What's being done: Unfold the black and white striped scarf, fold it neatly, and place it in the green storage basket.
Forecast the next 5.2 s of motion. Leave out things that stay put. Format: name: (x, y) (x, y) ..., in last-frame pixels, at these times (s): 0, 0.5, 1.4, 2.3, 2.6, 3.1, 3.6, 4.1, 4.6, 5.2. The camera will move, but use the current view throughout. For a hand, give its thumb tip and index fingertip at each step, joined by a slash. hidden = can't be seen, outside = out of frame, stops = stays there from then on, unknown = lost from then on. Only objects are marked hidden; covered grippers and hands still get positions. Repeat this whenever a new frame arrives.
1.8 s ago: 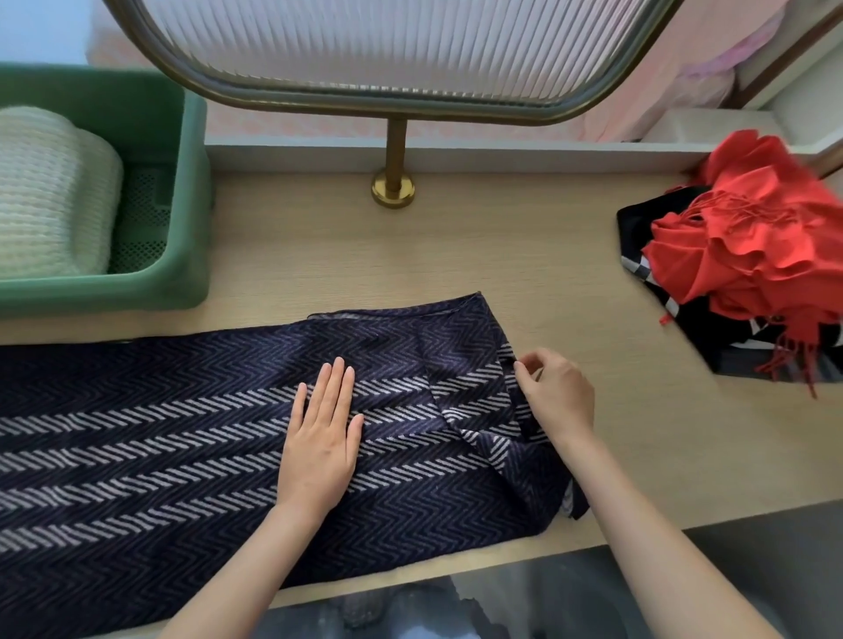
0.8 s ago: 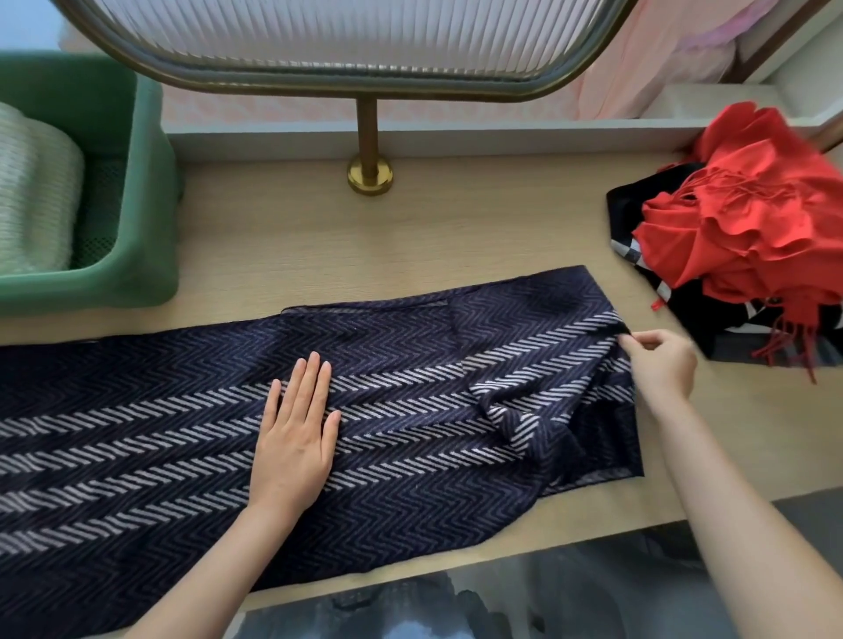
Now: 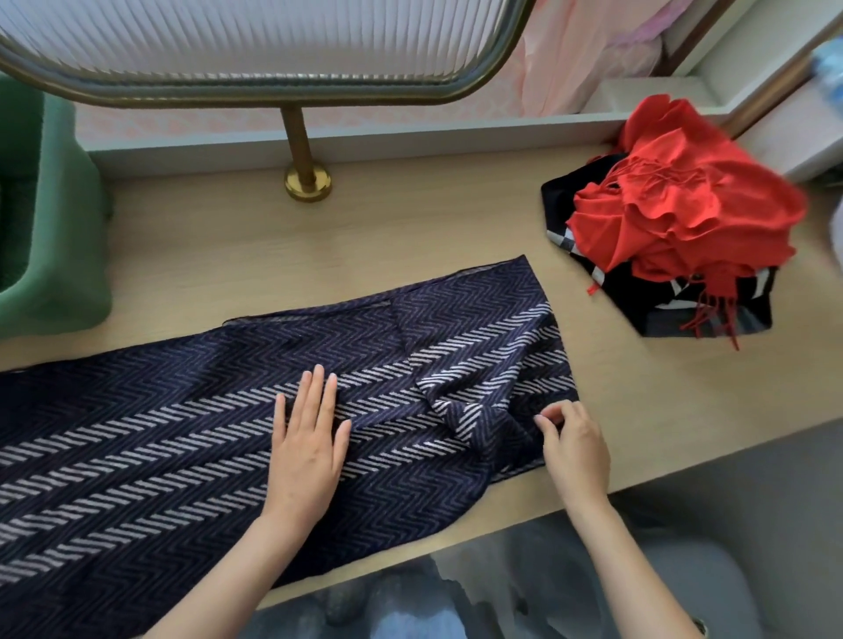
dark scarf with white stripes: (244, 455) (258, 456) (290, 439) (308, 438) (300, 433) (292, 426) (280, 441) (271, 436) (275, 430) (259, 442)
left hand: (343, 415)/(325, 377) (350, 420)/(331, 381) (393, 400)/(379, 358) (334, 326)/(333, 312) (328, 308)/(326, 308) (328, 298)/(319, 294) (211, 340)/(213, 326) (204, 317)/(199, 319) (279, 437)/(265, 398) (307, 472)/(297, 426)
right hand: (540, 417)/(543, 423) (639, 414)/(645, 415) (600, 282)/(599, 286) (443, 303)/(447, 294) (438, 280)/(441, 279) (431, 272)/(434, 271) (313, 308)/(314, 298) (309, 297)/(313, 298) (363, 386)/(362, 339) (402, 472)/(419, 420)

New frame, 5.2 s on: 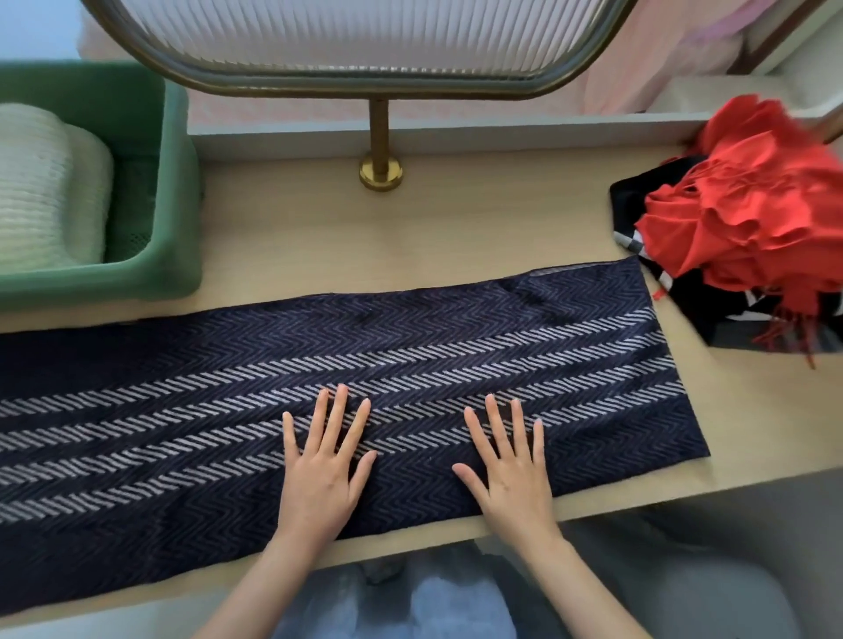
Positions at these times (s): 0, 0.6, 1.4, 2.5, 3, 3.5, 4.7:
dark scarf with white stripes: (329, 415) (347, 419) (423, 397) (449, 372) (459, 364) (485, 362) (475, 380)
left hand: (370, 448)/(361, 404) (456, 403)/(442, 360) (534, 294)/(530, 272) (553, 261)/(546, 261) (577, 260)/(569, 256) (654, 319)/(651, 293) (658, 375)/(658, 368)
right hand: (459, 457)/(476, 409) (529, 399)/(544, 357) (634, 277)/(629, 295) (633, 255)/(640, 277) (642, 317)/(657, 318) (675, 406)/(689, 403) (651, 273)/(658, 287)

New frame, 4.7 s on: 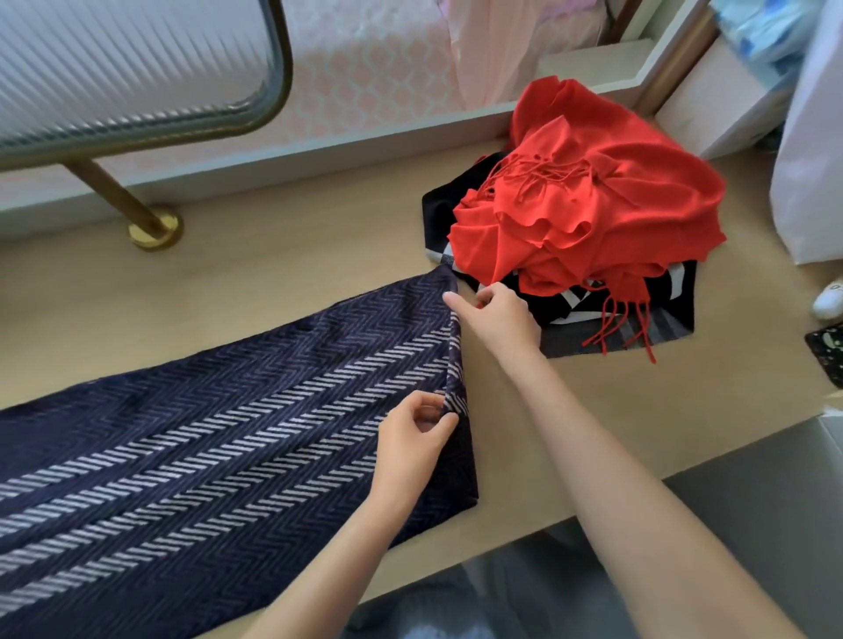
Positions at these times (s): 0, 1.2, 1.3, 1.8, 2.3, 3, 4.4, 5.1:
dark scarf with white stripes: (217, 468) outside outside outside (23, 529) (16, 548) outside outside
left hand: (454, 412)/(449, 405) outside outside outside outside outside outside outside
right hand: (445, 294)/(473, 302) outside outside outside outside outside outside outside

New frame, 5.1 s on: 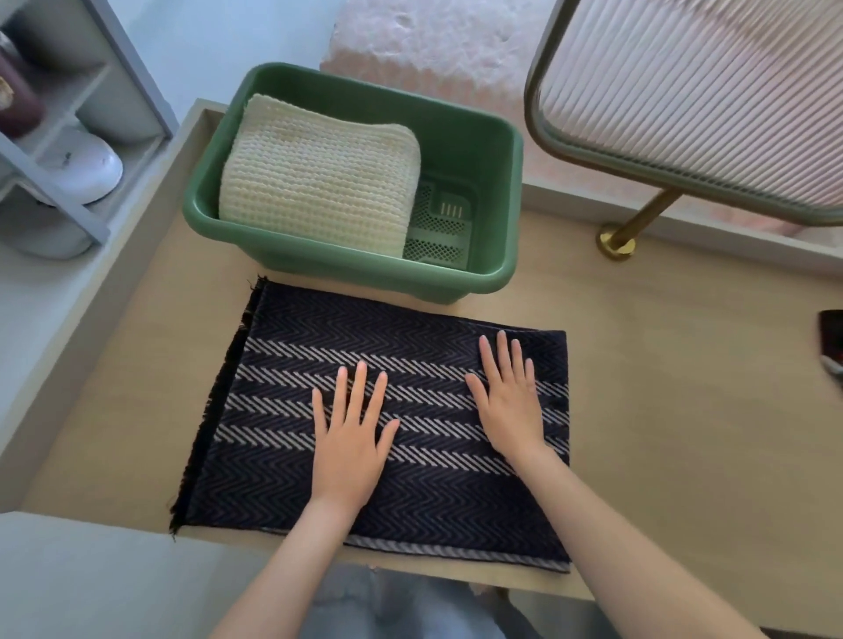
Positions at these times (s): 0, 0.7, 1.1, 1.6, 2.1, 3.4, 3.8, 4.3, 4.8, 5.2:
dark scarf with white stripes: (395, 422) (377, 421) (439, 416) (537, 428) (568, 420) (529, 419) stops
left hand: (391, 421)/(376, 379) (594, 509)/(545, 460) (641, 524)/(623, 485) (713, 508)/(706, 491) (729, 495)/(739, 492) (503, 442)/(497, 398) (526, 427)/(509, 382) (536, 410)/(524, 366) (527, 469)/(526, 421) (503, 533)/(513, 468)
right hand: (470, 373)/(489, 335) (550, 351)/(557, 355) (641, 368)/(646, 371) (754, 378)/(759, 382) (751, 343)/(751, 351) (550, 351)/(556, 312) (556, 377)/(565, 338) (583, 368)/(595, 326) (586, 535)/(574, 472) (603, 518)/(586, 502)

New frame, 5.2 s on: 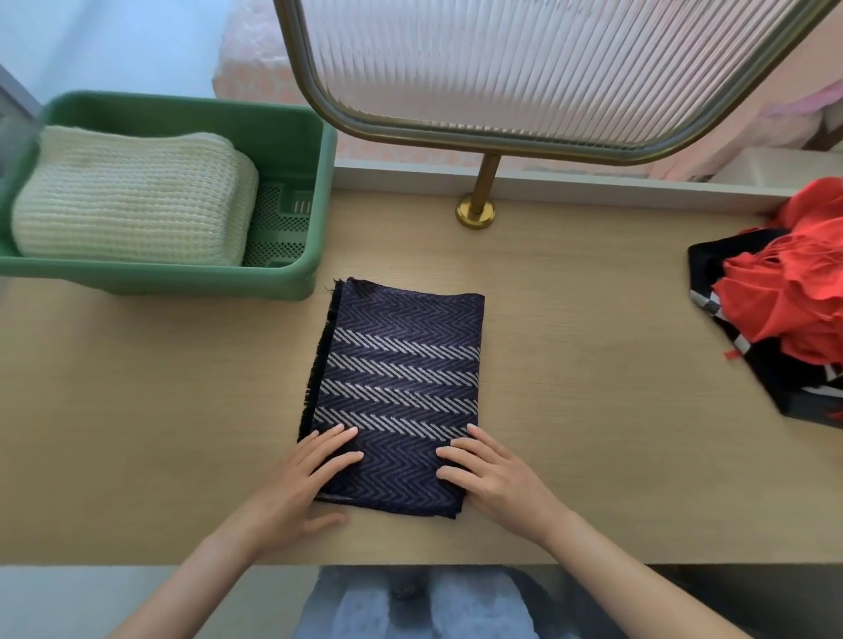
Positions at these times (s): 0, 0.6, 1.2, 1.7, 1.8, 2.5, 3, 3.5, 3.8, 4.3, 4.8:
dark scarf with white stripes: (398, 395) (404, 374) (420, 336) (416, 349) (415, 360) (409, 376) (388, 401) (227, 203) (273, 198) (292, 220) (287, 221)
left hand: (352, 514)/(364, 450) (335, 452)/(342, 425) (378, 272)/(359, 262) (358, 323)/(331, 300) (355, 340)/(327, 319) (345, 353)/(317, 338) (316, 382)/(310, 379) (167, 268)/(159, 241) (228, 233)/(226, 231) (266, 252)/(249, 255) (283, 261)/(274, 242)
right hand: (462, 484)/(440, 471) (470, 429)/(455, 426) (492, 292)/(484, 308) (484, 334)/(475, 347) (491, 342)/(483, 366) (470, 358)/(470, 356) (467, 353)/(461, 381) (185, 37)/(208, 67) (255, 106)/(258, 120) (276, 148)/(280, 151) (302, 226)/(284, 182)

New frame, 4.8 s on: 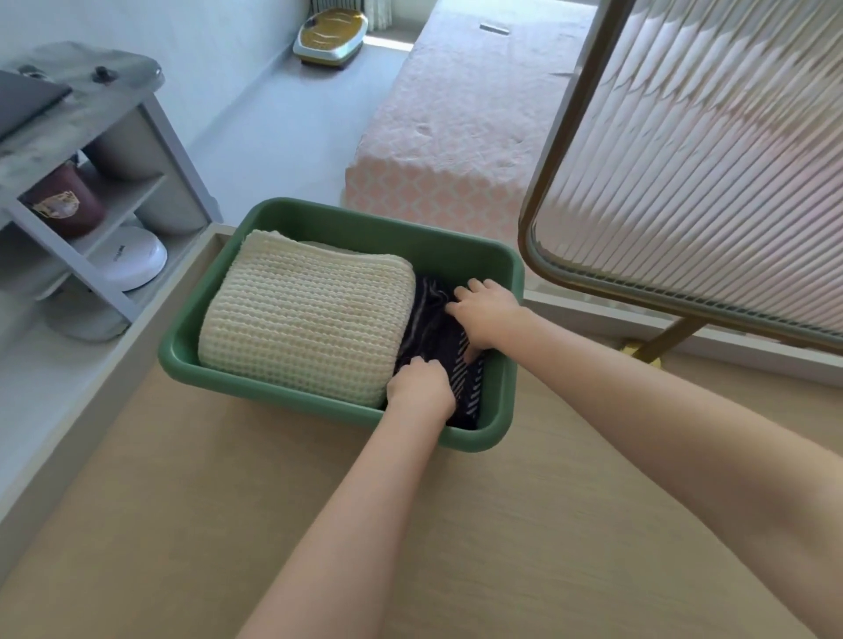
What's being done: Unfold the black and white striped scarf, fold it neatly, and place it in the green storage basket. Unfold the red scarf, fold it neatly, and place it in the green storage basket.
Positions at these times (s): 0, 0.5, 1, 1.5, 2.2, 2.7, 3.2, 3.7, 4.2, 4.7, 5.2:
red fringed scarf: outside outside outside outside outside outside outside outside (752, 589) (600, 568) (380, 553)
left hand: (442, 394)/(430, 366) (517, 347)/(515, 329) outside/(830, 539) outside outside (814, 595)/(832, 609) (709, 609)/(712, 611) (652, 632)/outside outside outside outside/(41, 635)
right hand: (461, 353)/(446, 302) (565, 350)/(552, 307) outside outside outside outside outside (813, 554)/(815, 565) (574, 502)/(577, 521) (408, 559)/(397, 543) (224, 430)/(231, 439)

